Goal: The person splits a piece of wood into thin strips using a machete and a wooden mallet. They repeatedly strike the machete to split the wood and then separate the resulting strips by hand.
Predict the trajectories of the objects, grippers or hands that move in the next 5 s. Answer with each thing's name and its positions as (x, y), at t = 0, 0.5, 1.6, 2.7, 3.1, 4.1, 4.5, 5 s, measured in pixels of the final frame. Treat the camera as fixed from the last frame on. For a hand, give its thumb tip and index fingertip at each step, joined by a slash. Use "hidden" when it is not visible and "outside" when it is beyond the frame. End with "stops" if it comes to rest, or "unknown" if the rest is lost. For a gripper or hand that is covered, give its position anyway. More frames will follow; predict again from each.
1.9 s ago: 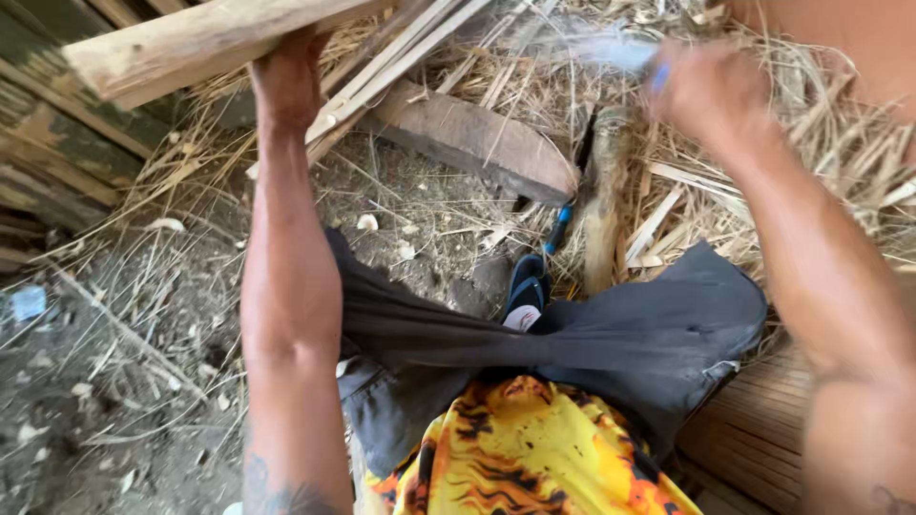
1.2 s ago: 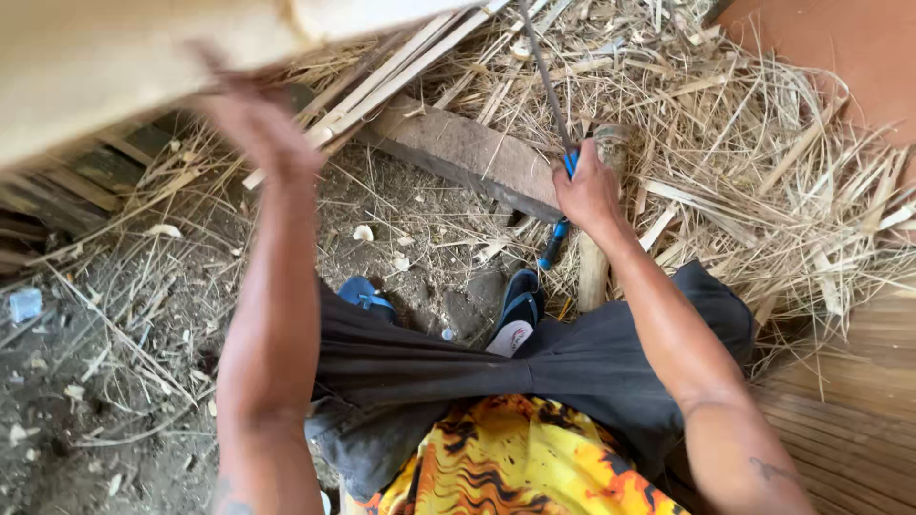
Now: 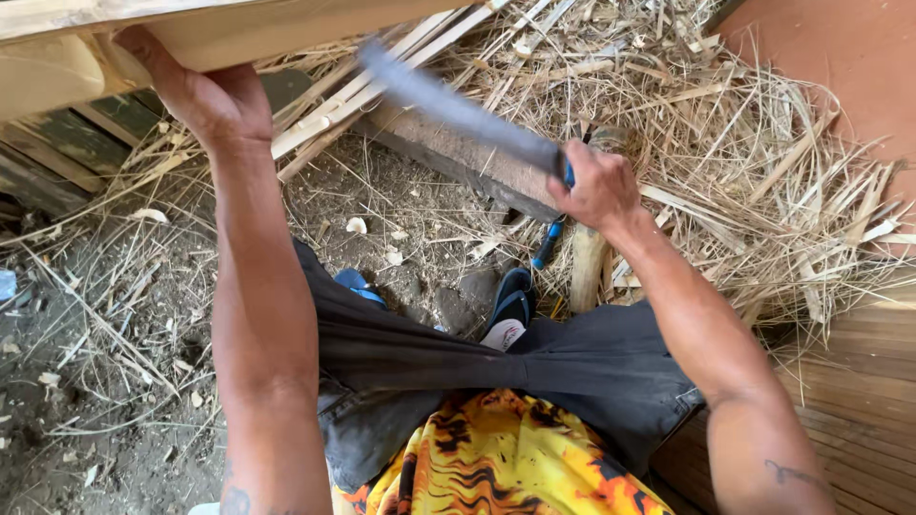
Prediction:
wide machete with blue handle: (472, 117) (466, 202) (471, 94) (551, 123) (550, 129) (550, 111) (537, 153) (654, 190)
long split bamboo section: (200, 31) (180, 17) (212, 43) (187, 35) (204, 43) (199, 54) (215, 59) (227, 64)
left hand: (135, 40)/outside (143, 4)/outside (202, 64)/(175, 77) (113, 31)/(101, 7) (78, 54)/(67, 55) (65, 86)/(52, 24) (57, 91)/(72, 9) (39, 107)/(49, 44)
right hand: (549, 171)/(569, 165) (589, 158)/(596, 160) (526, 162)/(539, 154) (548, 189)/(565, 198) (542, 178)/(559, 184) (611, 158)/(625, 154) (612, 155)/(623, 157) (619, 224)/(642, 231)

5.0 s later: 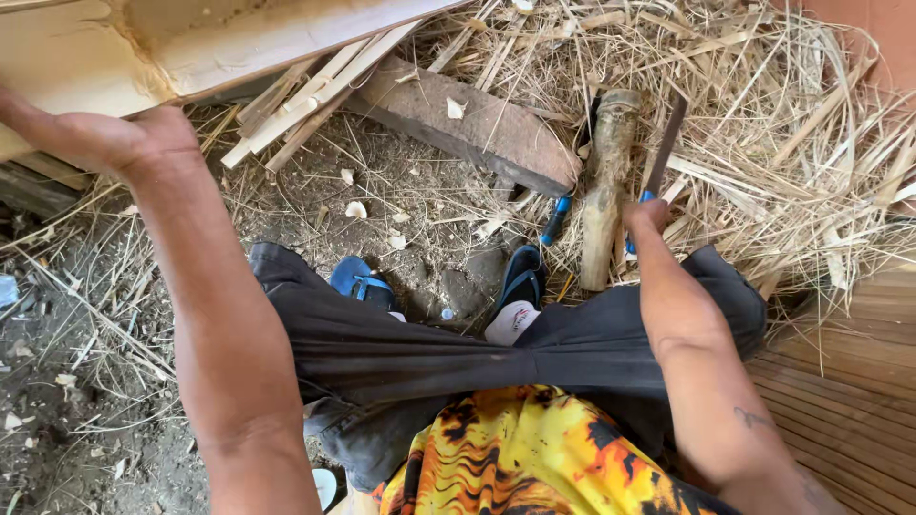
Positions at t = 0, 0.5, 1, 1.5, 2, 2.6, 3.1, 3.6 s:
wide machete with blue handle: (660, 164) (573, 186) stops
long split bamboo section: (200, 50) (202, 116) (218, 235) (233, 267) (204, 236) (202, 216) (179, 248) (177, 235)
thin bamboo strip: hidden hidden hidden hidden hidden hidden (320, 189) (290, 215)
left hand: (5, 108)/(9, 38) outside outside (314, 232)/(288, 192) (213, 163)/(223, 191) (344, 118)/(288, 75) (350, 138)/(293, 56) (322, 144)/(300, 51)
right hand: (625, 199)/(650, 205) (501, 99)/(488, 111) (356, 159)/(356, 154) (265, 256)/(268, 251) (396, 94)/(355, 96) (433, 65)/(401, 58) (426, 87)/(415, 108) (446, 104)/(423, 127)

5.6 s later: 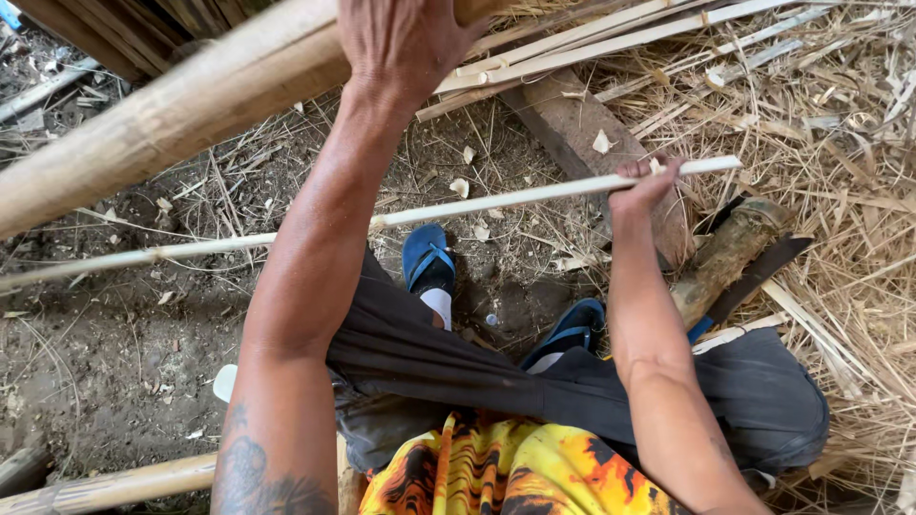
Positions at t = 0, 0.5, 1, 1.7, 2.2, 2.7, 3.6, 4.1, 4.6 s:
long split bamboo section: hidden (334, 90) (350, 110) (334, 102) hidden hidden (374, 117) stops
thin bamboo strip: (379, 222) (370, 240) stops
thin bamboo strip: hidden hidden (472, 114) (398, 176) (371, 243) (400, 222) stops
thin bamboo strip: hidden hidden hidden hidden hidden hidden (521, 103) (461, 156) (394, 224)
right hand: (684, 162)/(656, 161) (651, 81)/(619, 68) (636, 88)/(608, 77) (632, 142)/(587, 171) (608, 163)/(585, 186) (674, 155)/(648, 165) (621, 88)/(596, 79) (619, 128)/(584, 165) (603, 162)/(592, 194)

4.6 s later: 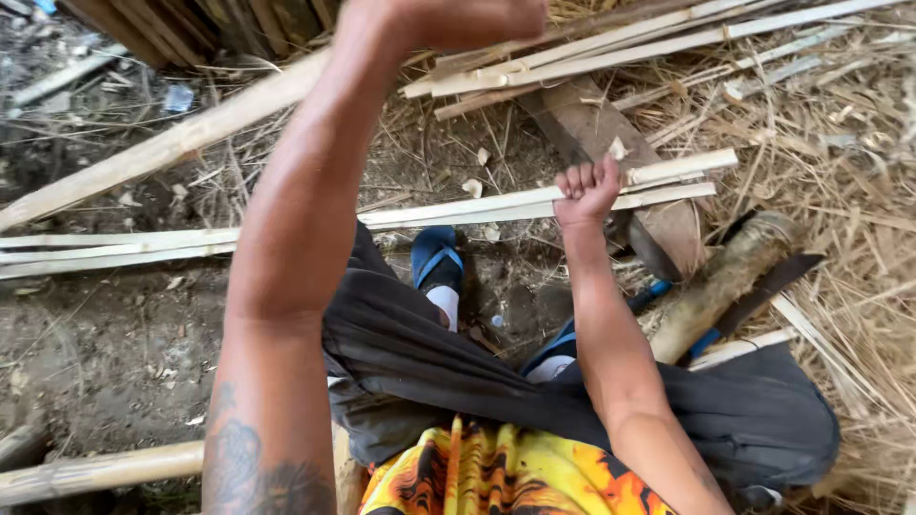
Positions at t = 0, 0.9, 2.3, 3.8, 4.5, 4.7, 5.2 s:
long split bamboo section: (389, 101) (399, 96) (367, 157) (432, 119) (424, 207) (405, 207) (418, 149)
thin bamboo strip: (401, 213) (423, 208) (387, 223) hidden hidden hidden hidden
thin bamboo strip: hidden hidden (416, 164) (439, 214) hidden hidden hidden
right hand: (614, 157)/(601, 190) (630, 162)/(637, 173) (641, 103)/(589, 77) (562, 194)/(543, 201) (554, 226)/(549, 148) (565, 223)/(545, 161) (577, 116)/(554, 94)

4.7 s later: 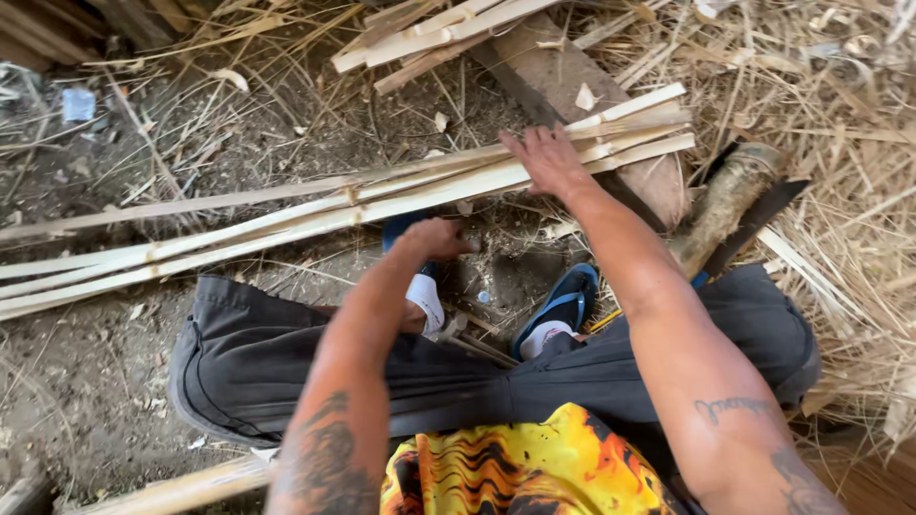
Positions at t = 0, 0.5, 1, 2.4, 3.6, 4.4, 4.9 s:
wooden log mallet: (721, 207) (721, 207) (721, 207) (721, 207) (722, 235) (816, 287) (769, 300)
long split bamboo section: (358, 200) (355, 140) (333, 111) (664, 34) (527, 8) (584, 27) (584, 27)
left hand: (472, 241)/(455, 235) (396, 121)/(418, 104) (407, 84)/(423, 69) (506, 165)/(505, 108) (465, 64)/(464, 27) (642, 146)/(653, 128) (605, 115)/(611, 95)
right hand: (529, 194)/(500, 131) (526, 81)/(498, 59) (504, 35)/(525, 14) (578, 54)/(567, 62) (720, 217)/(718, 223) (728, 284)/(778, 308) (698, 303)/(755, 322)

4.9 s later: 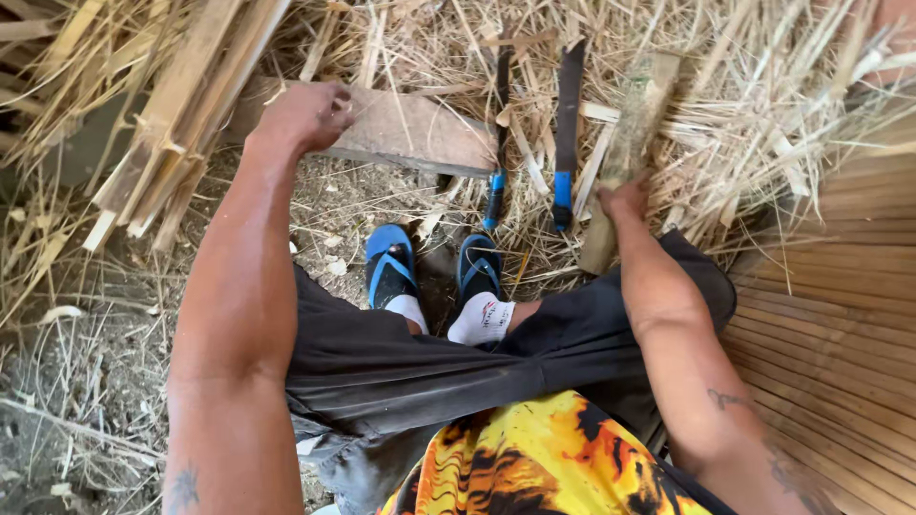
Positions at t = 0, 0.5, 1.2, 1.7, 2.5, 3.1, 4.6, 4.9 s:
narrow knife with blue handle: (499, 136) (518, 142) (530, 101) (434, 121) (437, 135) (415, 181) (396, 161) (420, 169)
pale thin bamboo strip: hidden hidden hidden (315, 82) (352, 55) (308, 35) (435, 124) (434, 138)
left hand: (349, 123)/(345, 99) (304, 137)/(296, 118) (235, 157)/(232, 146) (303, 189)/(271, 136) (309, 161)/(284, 154) (288, 37)/(283, 49) (392, 220)/(395, 222) (387, 238)/(393, 249)
right hand: (600, 186)/(659, 165) (505, 191)/(519, 181) (540, 139)/(545, 149) (481, 173)/(490, 162) (475, 182)/(485, 177) (456, 212)/(462, 210) (469, 189)/(489, 177) (497, 189)/(518, 176)

